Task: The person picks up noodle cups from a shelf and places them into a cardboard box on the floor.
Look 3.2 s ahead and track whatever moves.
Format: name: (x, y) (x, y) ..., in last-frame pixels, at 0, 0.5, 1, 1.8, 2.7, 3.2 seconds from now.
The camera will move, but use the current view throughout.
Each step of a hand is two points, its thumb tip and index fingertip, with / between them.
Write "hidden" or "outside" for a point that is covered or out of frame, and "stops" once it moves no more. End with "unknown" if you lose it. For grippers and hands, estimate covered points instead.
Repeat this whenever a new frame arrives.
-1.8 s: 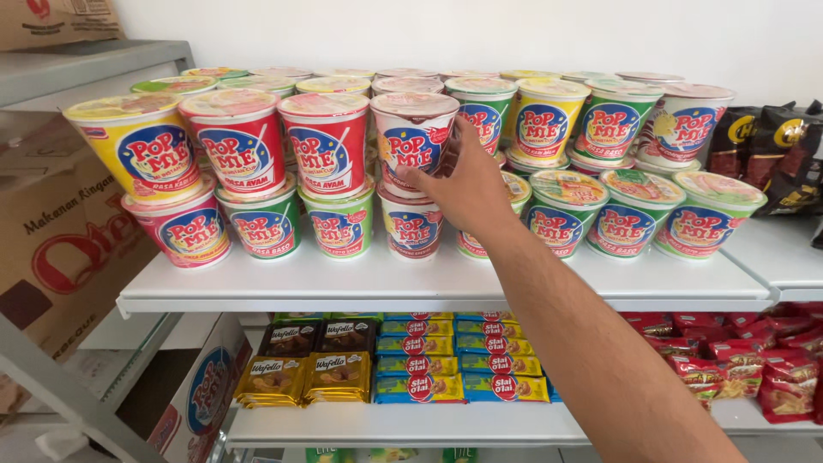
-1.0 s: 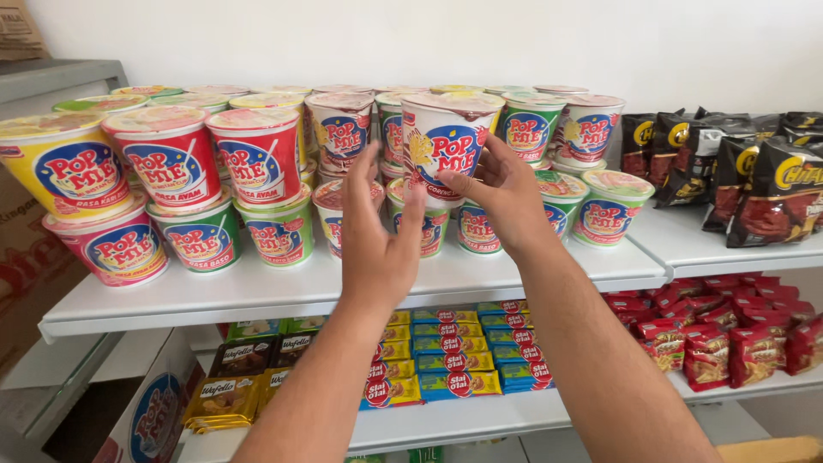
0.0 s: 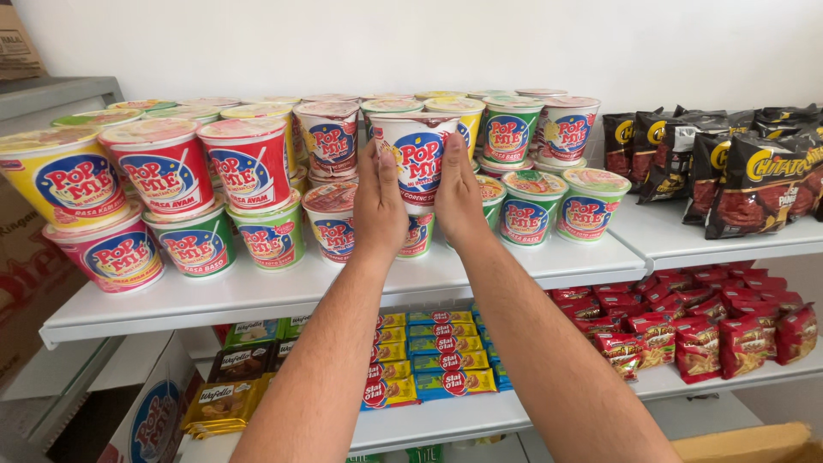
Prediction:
white and brown Pop Mie cup: (414, 157) (417, 161) (585, 250) outside outside outside
left hand: (379, 146)/(376, 134) (378, 156)/(378, 140) (524, 330)/(516, 287) outside unknown
right hand: (457, 134)/(453, 131) (464, 143)/(455, 133) (586, 282)/(610, 216) outside outside outside

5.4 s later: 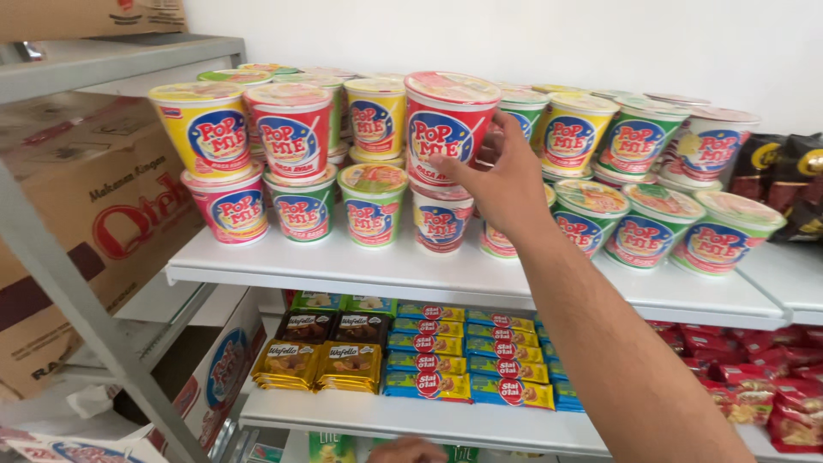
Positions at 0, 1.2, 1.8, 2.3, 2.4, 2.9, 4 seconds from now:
red Pop Mie cup: (447, 129) (555, 153) (555, 154) (759, 326) (816, 390) outside outside
left hand: (450, 449)/(451, 442) (522, 122)/(519, 111) (509, 131)/(513, 118) (679, 364)/(666, 311) (704, 442)/(699, 401) outside outside
right hand: (433, 167)/(484, 117) (623, 141)/(595, 131) (614, 141)/(586, 132) (751, 380)/(791, 293) (798, 447)/outside outside outside

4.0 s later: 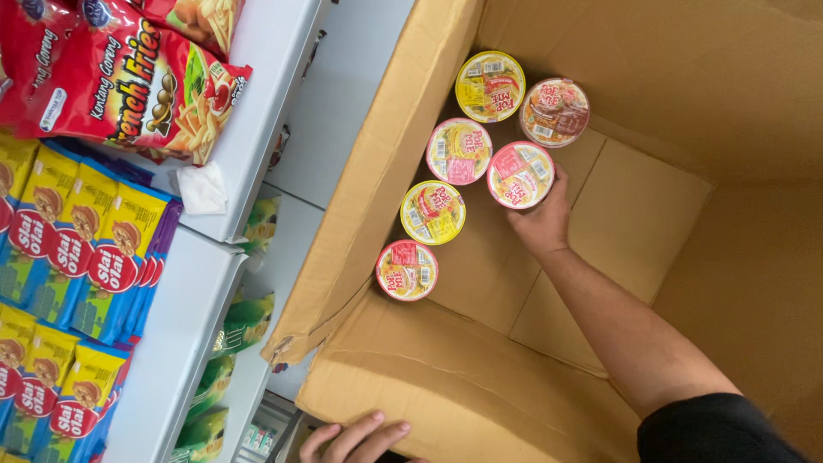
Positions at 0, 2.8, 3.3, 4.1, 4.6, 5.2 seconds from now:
left hand: (418, 451)/(402, 420) outside unknown

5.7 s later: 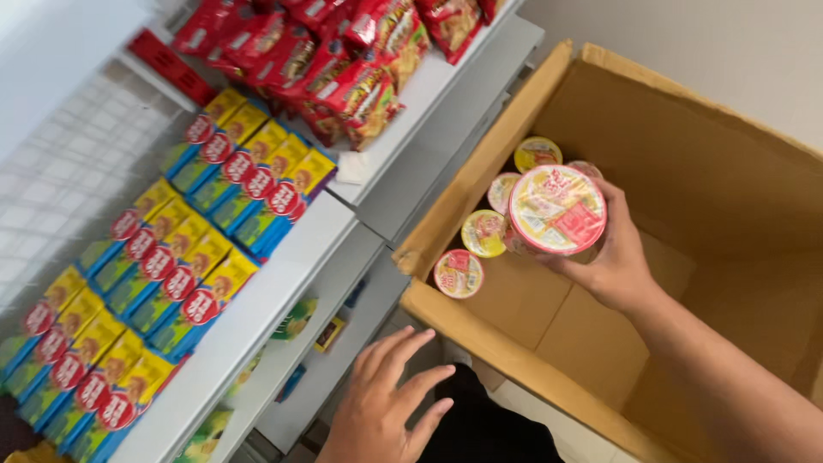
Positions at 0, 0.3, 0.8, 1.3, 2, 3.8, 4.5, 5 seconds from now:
red Pop Mie cup: (556, 212) (560, 249) (530, 268) (527, 265) stops
left hand: (450, 399)/(454, 368) (495, 373)/(495, 362) (495, 366)/(495, 353) (496, 360)/(494, 353) (418, 395)/(415, 383) unknown
right hand: (545, 260)/(580, 181) (546, 278)/(584, 236) (523, 293)/(547, 259) (521, 290)/(546, 255) (551, 258)/(589, 226) unknown

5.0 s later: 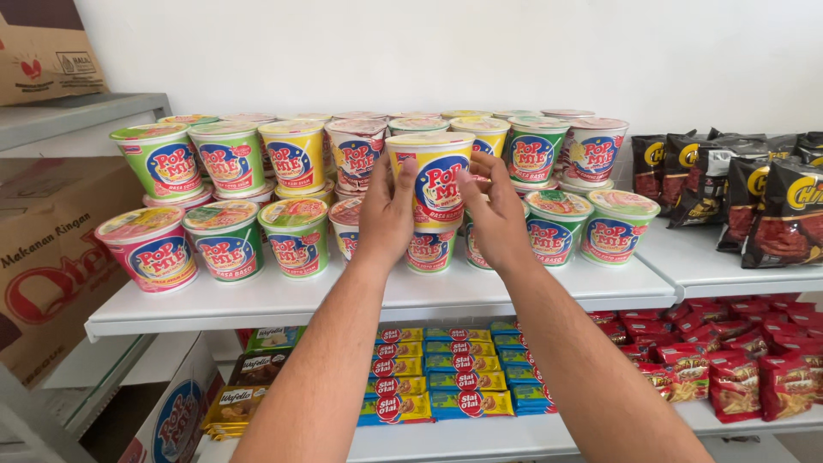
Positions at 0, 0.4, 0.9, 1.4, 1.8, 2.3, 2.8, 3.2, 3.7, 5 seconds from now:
yellow Pop Mie cup: (431, 177) (423, 170) (420, 174) (500, 280) outside outside outside outside outside hidden
left hand: (408, 150)/(404, 145) (383, 145)/(403, 143) (378, 152)/(403, 150) (487, 286)/(471, 238) outside outside outside outside outside unknown
right hand: (457, 173)/(469, 153) (467, 162)/(459, 145) (462, 166)/(456, 146) (511, 309)/(536, 221) outside/(765, 422) outside outside outside outside (633, 236)/(699, 200)

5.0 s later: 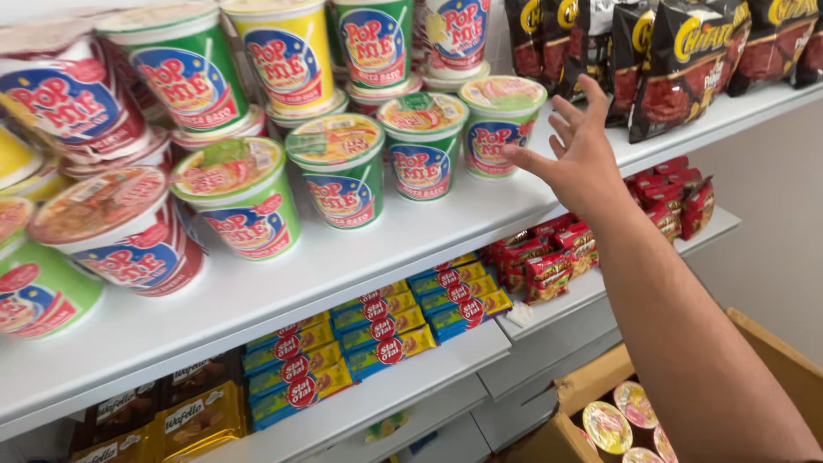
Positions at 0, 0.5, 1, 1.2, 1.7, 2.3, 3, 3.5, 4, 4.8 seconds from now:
light green Pop Mie cup: (499, 125) (494, 125) (423, 127) (242, 206) (88, 195) (87, 193) (296, 342) (703, 350) (720, 373) (693, 376)
right hand: (508, 149)/(578, 80) (488, 156)/(553, 85) (420, 175)/(465, 63) (239, 262)/(277, 108) (130, 133)/(167, 89) (152, 141)/(186, 97) (308, 394)/(337, 219) (687, 393)/(728, 332) (694, 386)/(743, 373) (668, 385)/(715, 380)

